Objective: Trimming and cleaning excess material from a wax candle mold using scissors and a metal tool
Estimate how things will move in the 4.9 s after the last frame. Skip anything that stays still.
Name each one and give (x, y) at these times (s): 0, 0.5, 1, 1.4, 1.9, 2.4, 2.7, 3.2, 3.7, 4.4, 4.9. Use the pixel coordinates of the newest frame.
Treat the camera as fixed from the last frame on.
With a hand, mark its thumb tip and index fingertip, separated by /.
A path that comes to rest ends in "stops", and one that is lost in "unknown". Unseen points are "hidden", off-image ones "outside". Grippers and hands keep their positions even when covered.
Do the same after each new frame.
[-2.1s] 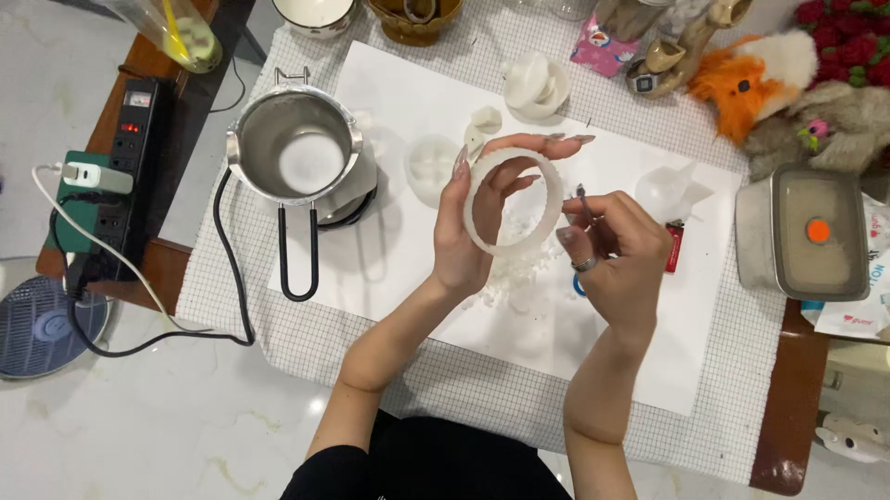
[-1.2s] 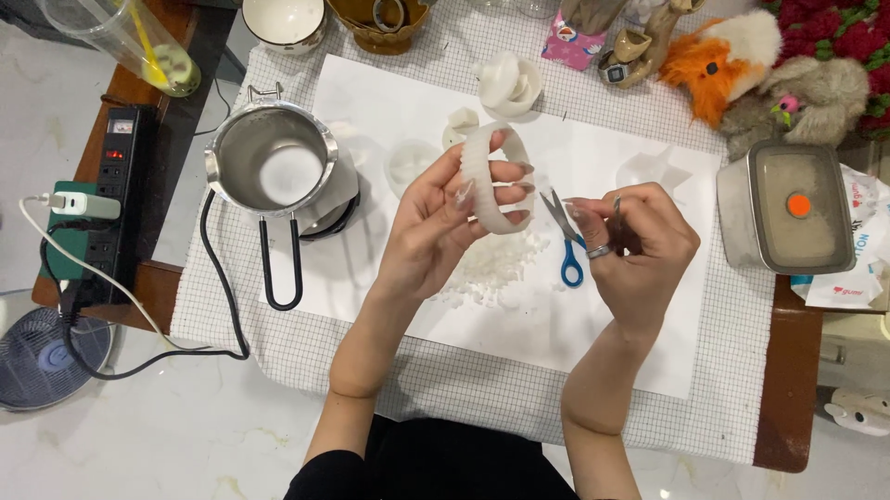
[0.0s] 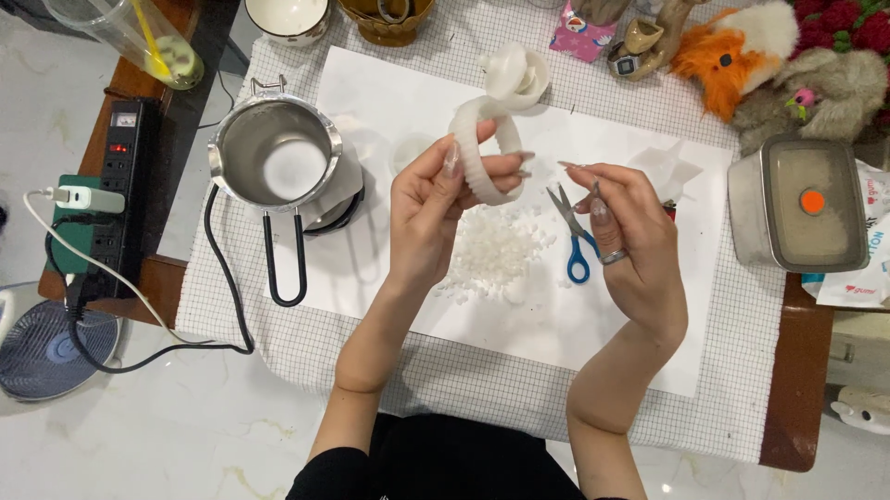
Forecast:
white ribbed ring-shaped candle mold: (488, 150) (489, 171) (504, 197) (520, 192) (523, 218) (526, 238) stops
thin metal scraping tool: (597, 206) (564, 263) (566, 244) (539, 249) (522, 260) (535, 259) (518, 279) (531, 268) (533, 264) (517, 277) (520, 281)
left hand: (459, 158)/(491, 123) (466, 182)/(500, 194) (459, 186)/(497, 223) (485, 197)/(499, 225) (485, 218)/(536, 160) (499, 231)/(561, 199) (491, 236)/(559, 209) (497, 233)/(567, 206) (504, 235)/(568, 213) (495, 238)/(559, 218) (496, 242)/(562, 216)
right hand: (600, 203)/(573, 170) (577, 232)/(570, 216) (544, 238)/(549, 228) (542, 243)/(580, 164) (518, 263)/(554, 185) (536, 258)/(560, 200) (517, 277)/(556, 201) (530, 265)/(558, 201) (536, 266)/(553, 203) (519, 276)/(554, 211) (528, 270)/(562, 212)

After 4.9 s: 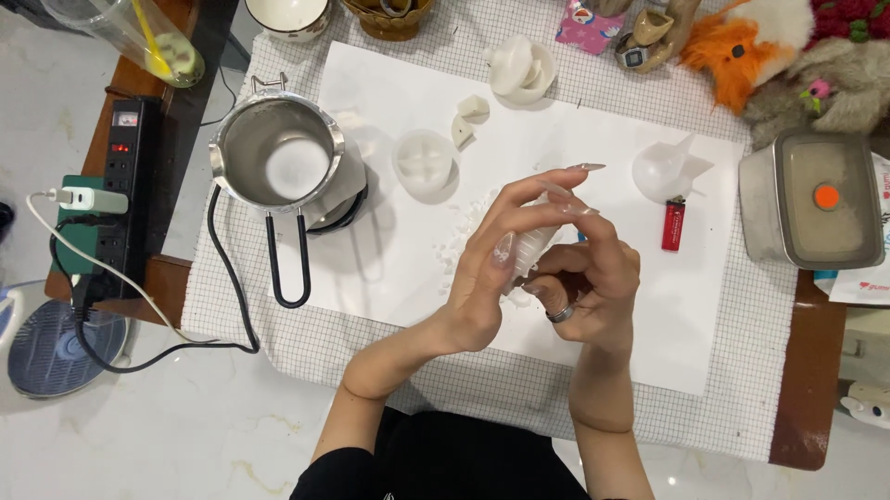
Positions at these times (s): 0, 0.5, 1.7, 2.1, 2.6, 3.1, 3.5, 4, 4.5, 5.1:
white ribbed ring-shaped candle mold: (533, 242) (534, 244) (514, 201) (511, 177) (516, 178) (507, 186) (525, 225) (539, 235) (535, 229) (552, 239)
thin metal scraping tool: (528, 282) (529, 286) hidden hidden hidden hidden (520, 267) (540, 262) (527, 277) hidden
left hand: (505, 245)/(573, 217) (506, 253)/(575, 223) (484, 208)/(510, 125) (483, 185)/(505, 100) (490, 185)/(508, 103) (478, 194)/(522, 110) (490, 218)/(567, 168) (522, 232)/(588, 181) (508, 223)/(573, 163) (538, 236)/(591, 181)
right hand: (537, 271)/(572, 210) (535, 284)/(561, 210) (613, 275)/(616, 249) (648, 420)/(703, 443) (676, 405)/(684, 410) (731, 440)/(685, 421) (526, 269)/(570, 196) (547, 254)/(566, 217) (532, 275)/(554, 205) (563, 243)/(572, 222)

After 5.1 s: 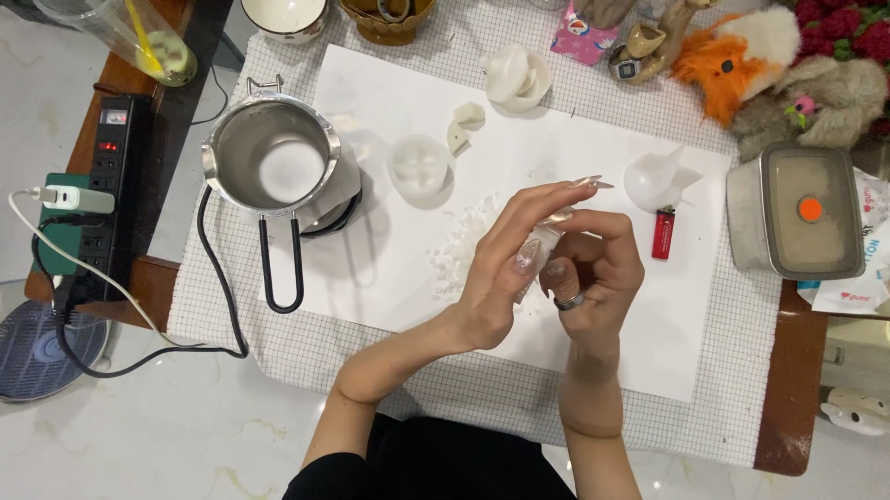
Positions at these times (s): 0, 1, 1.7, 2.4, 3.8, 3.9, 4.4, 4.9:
white ribbed ring-shaped candle mold: (544, 250) (532, 248) (531, 244) (531, 242) (530, 244) (529, 244) (526, 255) (526, 252)
thin metal scraping tool: hidden (538, 269) (532, 274) (535, 263) (531, 272) (532, 272) (527, 286) (519, 285)
left hand: (531, 248)/(583, 194) (516, 252)/(564, 181) (512, 244)/(560, 170) (516, 250)/(549, 169) (515, 242)/(575, 184) (511, 240)/(573, 181) (510, 250)/(576, 198) (505, 243)/(569, 192)
right hand: (555, 254)/(563, 233) (544, 268)/(548, 232) (534, 273)/(544, 221) (537, 261)/(541, 219) (529, 271)/(538, 213) (529, 275)/(537, 214) (527, 285)/(532, 222) (513, 287)/(524, 217)

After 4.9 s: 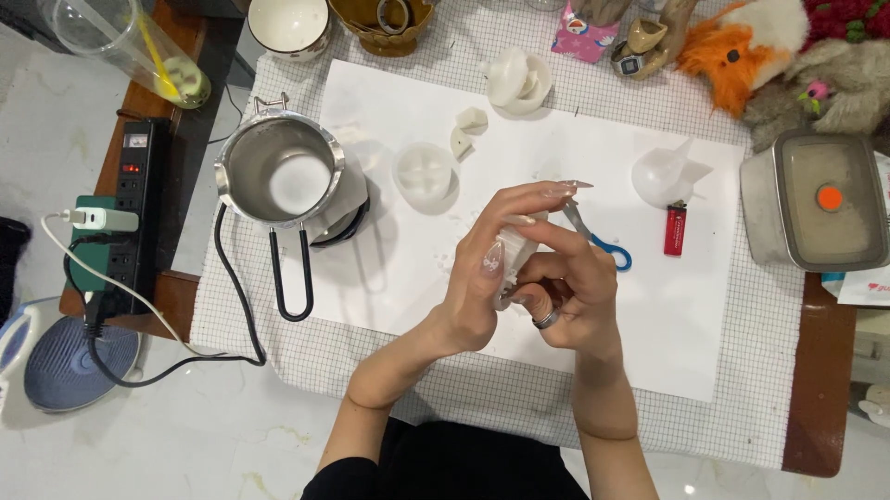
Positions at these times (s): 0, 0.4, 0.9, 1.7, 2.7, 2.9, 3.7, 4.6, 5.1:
left hand: (490, 250)/(555, 197) (493, 257)/(556, 195) (481, 248)/(552, 182) (500, 268)/(551, 174) (512, 294)/(550, 199) (523, 292)/(555, 207) (476, 236)/(554, 190) (482, 256)/(546, 194) (486, 259)/(548, 196)
right hand: (506, 292)/(515, 223) (514, 290)/(521, 231) (500, 302)/(514, 227) (534, 280)/(540, 219) (534, 285)/(533, 231) (548, 271)/(544, 226) (503, 290)/(522, 224) (512, 293)/(528, 221) (517, 294)/(529, 228)

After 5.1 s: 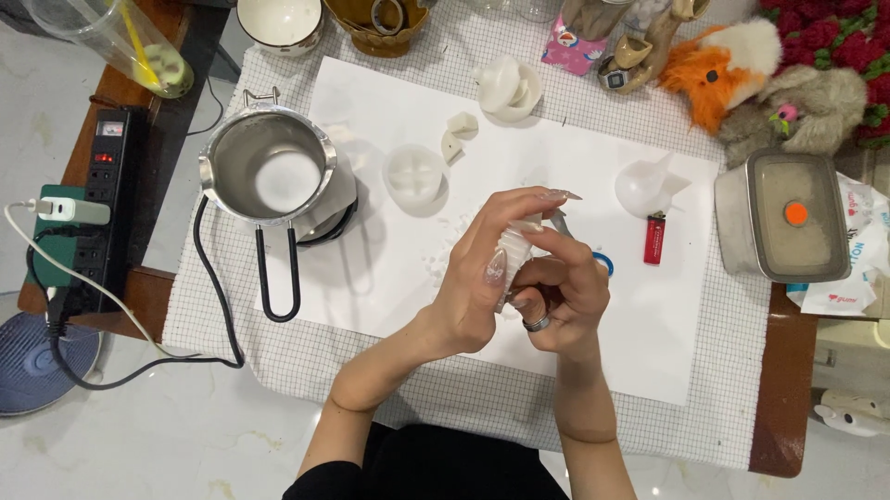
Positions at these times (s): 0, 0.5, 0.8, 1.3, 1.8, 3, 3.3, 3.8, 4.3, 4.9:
white ribbed ring-shaped candle mold: (513, 258) (516, 262) (517, 264) (516, 264) (521, 267) (512, 246) (515, 250) (521, 256) (540, 262) (513, 245)
left hand: (492, 260)/(551, 199) (499, 261)/(553, 199) (500, 264)/(555, 201) (498, 268)/(551, 196) (507, 277)/(556, 202) (494, 245)/(553, 181) (498, 251)/(551, 196) (507, 259)/(558, 215) (531, 267)/(578, 223) (489, 256)/(539, 188)
right hand: (514, 295)/(527, 230) (518, 288)/(526, 235) (519, 287)/(524, 237) (518, 300)/(524, 239) (525, 287)/(525, 239) (516, 282)/(531, 220) (518, 282)/(533, 230) (529, 272)/(531, 238) (558, 262)/(555, 242) (518, 279)/(523, 232)

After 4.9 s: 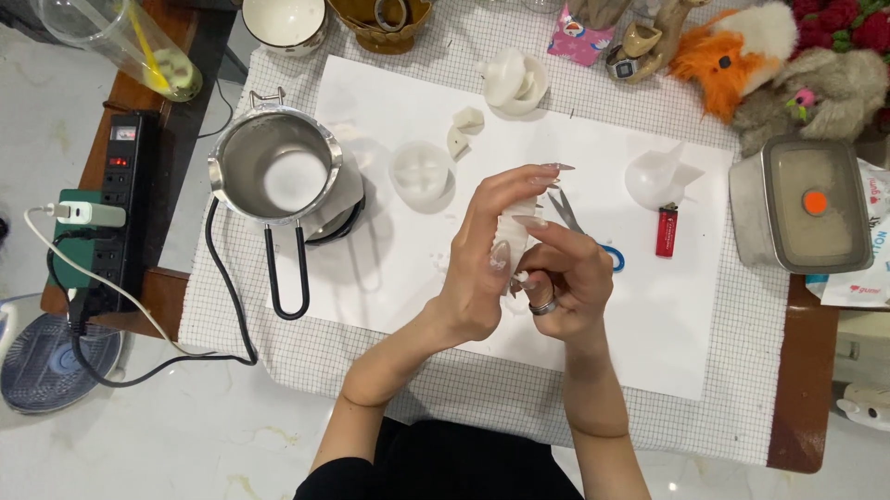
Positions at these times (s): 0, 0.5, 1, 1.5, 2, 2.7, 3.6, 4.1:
white ribbed ring-shaped candle mold: (517, 239) (518, 241) (522, 245) (521, 245) (527, 244) (498, 209) (500, 213) (539, 196)
thin metal scraping tool: (519, 283) (525, 280) hidden hidden hidden (591, 225) (571, 229) hidden
left hand: (492, 250)/(543, 181) (503, 248)/(549, 192) (506, 250)/(555, 197) (506, 248)/(552, 196) (512, 243)/(564, 193) (471, 217)/(513, 136) (474, 228)/(495, 135) (525, 173)/(516, 178)
right hand: (525, 273)/(529, 226) (530, 265)/(528, 237) (536, 260)/(527, 248) (534, 253)/(520, 249) (547, 241)/(535, 240) (608, 228)/(584, 188) (571, 224)/(559, 221) (552, 180)/(535, 186)

